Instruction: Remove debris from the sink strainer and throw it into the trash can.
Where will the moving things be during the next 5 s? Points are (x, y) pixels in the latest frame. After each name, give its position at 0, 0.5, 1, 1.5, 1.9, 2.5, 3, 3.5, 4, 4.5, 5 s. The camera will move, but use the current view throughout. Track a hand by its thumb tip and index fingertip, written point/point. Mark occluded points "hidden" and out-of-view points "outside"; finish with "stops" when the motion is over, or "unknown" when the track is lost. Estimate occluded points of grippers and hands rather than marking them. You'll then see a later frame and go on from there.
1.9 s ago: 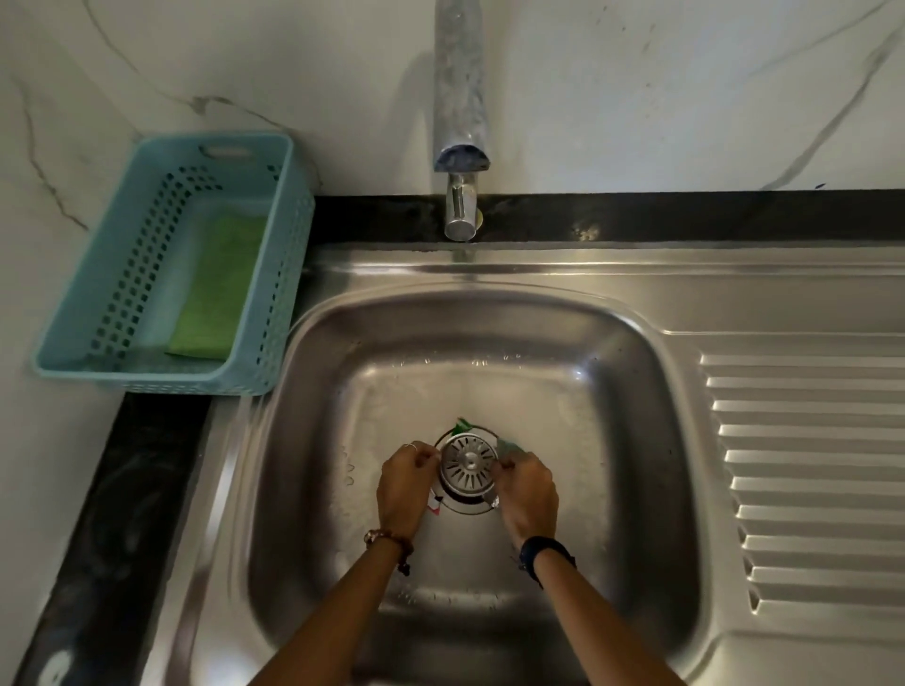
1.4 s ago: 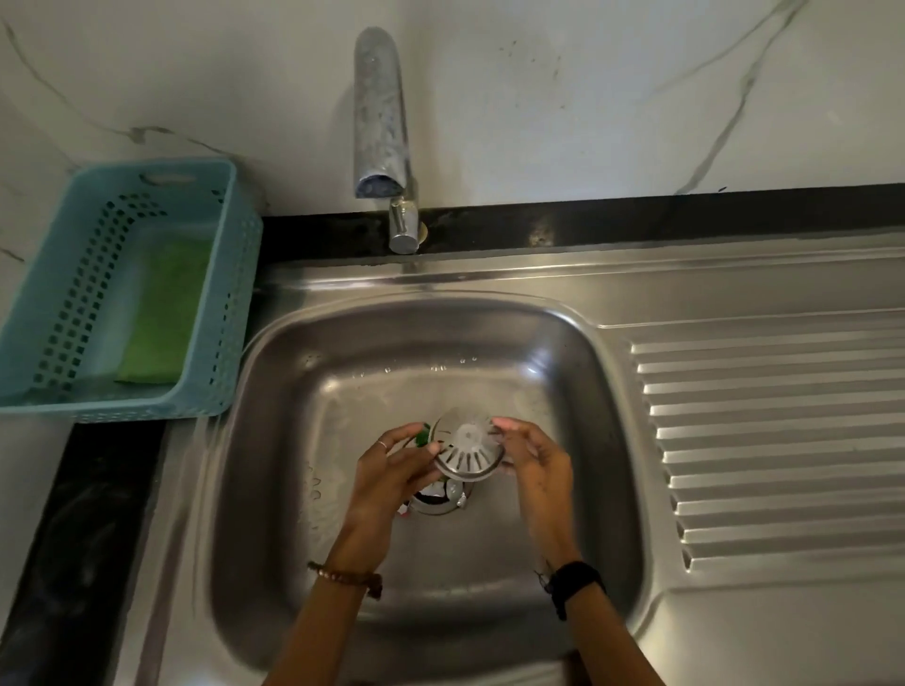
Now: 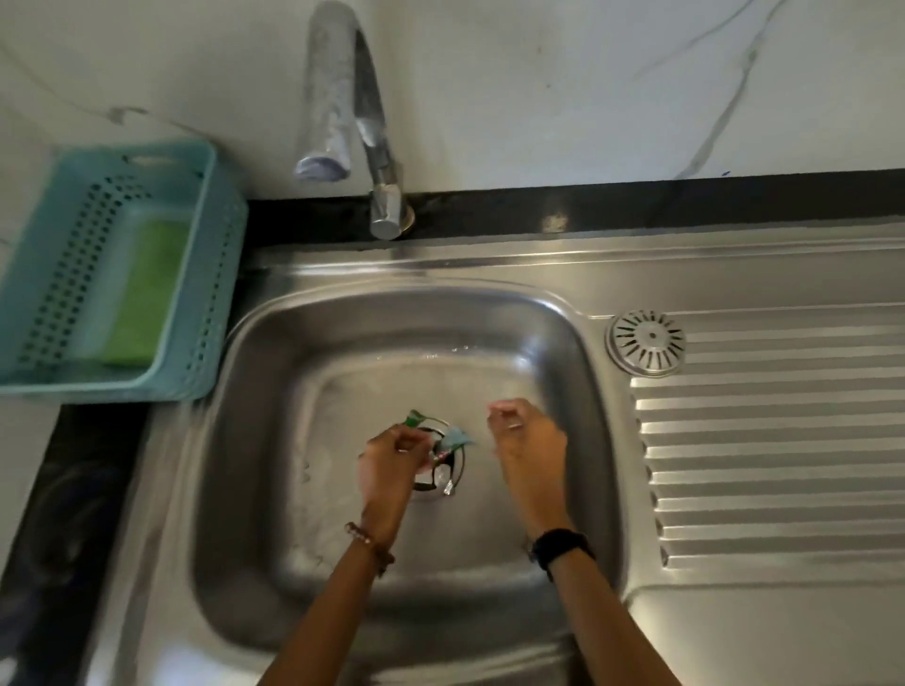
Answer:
small white, red and black scrap: (391, 494) (391, 494) (396, 499) (393, 493) (223, 674) outside outside hidden hidden hidden hidden
crumpled white wrapper scrap: (450, 487) (450, 487) (425, 495) (422, 497) outside outside hidden hidden hidden hidden hidden
long pale blue and green wrapper: (454, 441) (454, 441) (454, 441) (454, 441) (454, 441) (454, 441) (454, 441) (454, 441) (454, 441) (448, 445) (457, 410)
left hand: (427, 443)/(429, 440) (395, 490)/(387, 484) (393, 495)/(388, 480) (384, 485)/(385, 481) outside outside outside outside outside (412, 440)/(402, 421) (410, 430)/(411, 433)
right hand: (494, 412)/(488, 408) (440, 468)/(455, 472) (428, 487)/(431, 500) (427, 494)/(426, 505) outside outside outside outside outside (440, 439)/(461, 437) (475, 406)/(477, 407)

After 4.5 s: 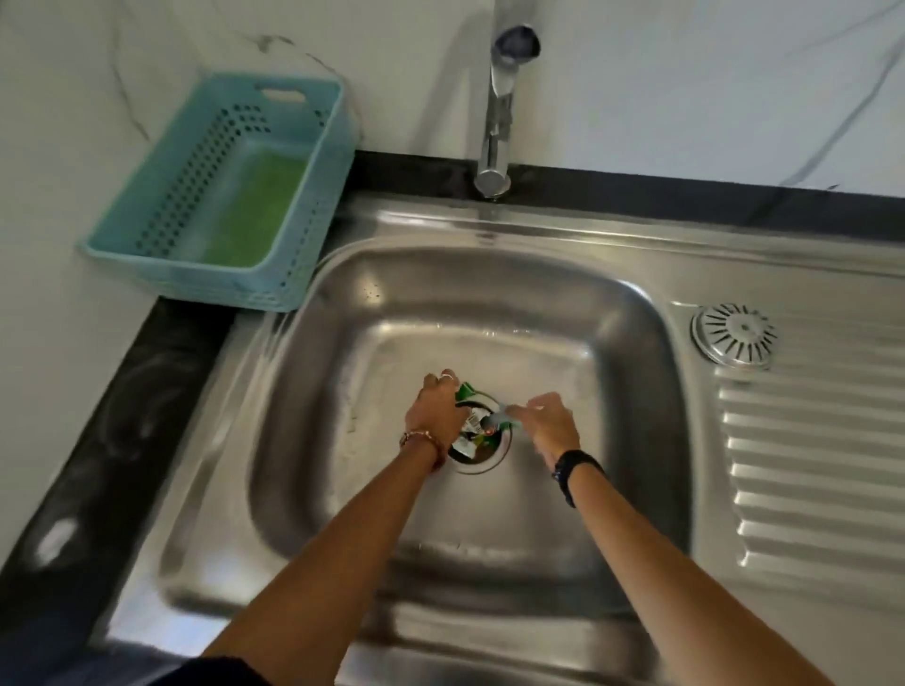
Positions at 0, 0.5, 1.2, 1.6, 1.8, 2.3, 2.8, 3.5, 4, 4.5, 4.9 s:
small dark green wrapper scrap: (465, 392) (474, 376) outside outside outside hidden hidden hidden hidden hidden hidden
long pale blue and green wrapper: (501, 419) (525, 375) outside outside outside outside stops
small silvery wrapper scrap: (453, 416) (453, 416) (453, 416) (453, 416) (453, 416) (453, 416) (453, 416) (453, 416) (449, 432) (435, 424) outside
green and white wrapper piece: (465, 446) (465, 446) (465, 446) (465, 446) (465, 446) (465, 446) (465, 446) (465, 446) (461, 447) (477, 426) outside
left hand: (465, 406)/(457, 387) (475, 386)/(476, 389) outside outside outside outside unknown
right hand: (497, 408)/(517, 410) (547, 371)/(549, 372) outside outside outside outside unknown

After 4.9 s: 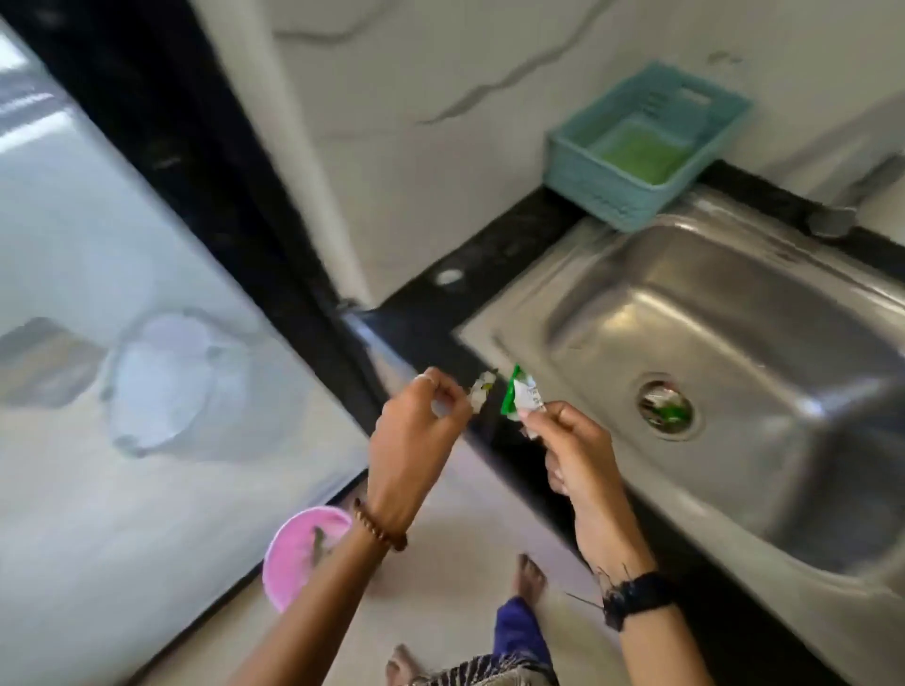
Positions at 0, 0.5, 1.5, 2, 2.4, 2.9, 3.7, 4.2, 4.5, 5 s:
small silvery wrapper scrap: (482, 390) (244, 576) hidden hidden hidden hidden hidden hidden hidden hidden
green and white wrapper piece: (522, 395) (249, 550) hidden hidden hidden hidden (429, 470) hidden hidden hidden
silver printed wrapper piece: (658, 397) (658, 397) (658, 397) (658, 397) (658, 397) (656, 398) (581, 360) (204, 590) (279, 575) (317, 567)
bright green and red wrapper piece: (674, 413) (674, 413) (674, 413) (674, 413) (674, 413) (667, 410) (598, 374) (260, 552) (305, 556) (329, 554)
left hand: (467, 400)/(467, 403) (236, 593)/(238, 591) (243, 460)/(239, 483) (542, 319)/(527, 365) (659, 350)/(653, 359) (662, 382)/(659, 379) (580, 376)/(578, 375) (203, 607)/(208, 610) (281, 591)/(278, 589) (295, 566)/(305, 563)
right hand: (519, 415)/(525, 439) (258, 553)/(259, 555) (277, 445)/(275, 459) (598, 330)/(584, 354) (713, 397)/(707, 402) (695, 398)/(687, 402) (613, 374)/(616, 380) (248, 563)/(247, 575) (302, 553)/(291, 556) (317, 541)/(314, 548)

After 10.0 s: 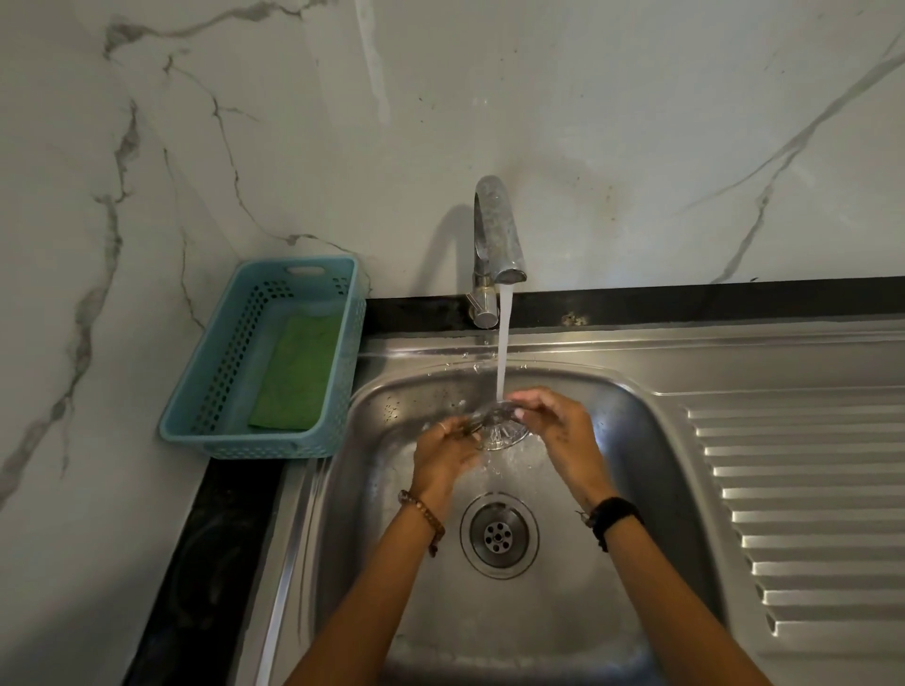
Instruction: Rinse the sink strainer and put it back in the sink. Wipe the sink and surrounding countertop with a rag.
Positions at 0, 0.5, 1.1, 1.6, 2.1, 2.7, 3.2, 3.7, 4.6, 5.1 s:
round steel sink strainer: (498, 426) (487, 415) (484, 439) (510, 502) (498, 535) stops
green cleaning cloth: (296, 372) (296, 372) (296, 372) (296, 372) (296, 372) (296, 372) (296, 372) (290, 368) (282, 295) (472, 379)
left hand: (479, 436)/(481, 420) (467, 432)/(471, 425) (464, 456)/(467, 446) (468, 520)/(455, 490) (466, 561)/(454, 507) (470, 566)/(458, 524) (428, 481)/(438, 449) (246, 392)/(256, 388) (232, 311)/(260, 300) (370, 356)/(395, 356)
right hand: (518, 410)/(505, 397) (504, 330)/(495, 322) (509, 349)/(506, 344) (517, 496)/(511, 474) (522, 525)/(521, 517) (498, 531)/(502, 521) (444, 499)/(438, 480) (285, 360)/(287, 357) (237, 345)/(233, 288) (560, 383)/(544, 377)

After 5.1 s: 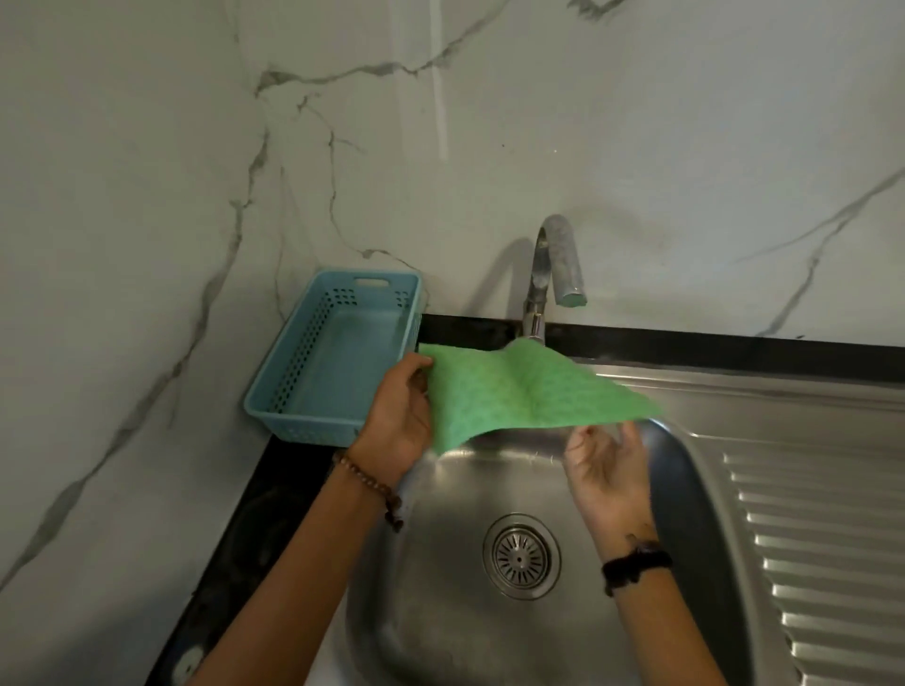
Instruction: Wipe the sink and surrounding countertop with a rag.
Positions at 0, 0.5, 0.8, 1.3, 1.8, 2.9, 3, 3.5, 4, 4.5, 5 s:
green cleaning cloth: (520, 392) (536, 447) (520, 405) (442, 361) (421, 410) (632, 402) (612, 397) (508, 379) (664, 405) (504, 385) (694, 417)
left hand: (434, 359)/(457, 360) (425, 397)/(415, 385) (388, 418)/(373, 421) (386, 404)/(369, 412) (391, 400)/(371, 404) (457, 384)/(458, 350) (458, 385)/(460, 350) (446, 361)/(456, 315) (456, 392)/(457, 355) (459, 368)/(460, 350) (456, 390)/(458, 355)
right hand: (604, 404)/(591, 396) (546, 433)/(508, 424) (491, 412)/(476, 400) (386, 383)/(409, 345) (372, 423)/(385, 389) (595, 385)/(606, 377) (560, 386)/(571, 370) (472, 391)/(453, 359) (631, 421)/(616, 391) (472, 388)/(462, 375) (678, 425)/(678, 403)

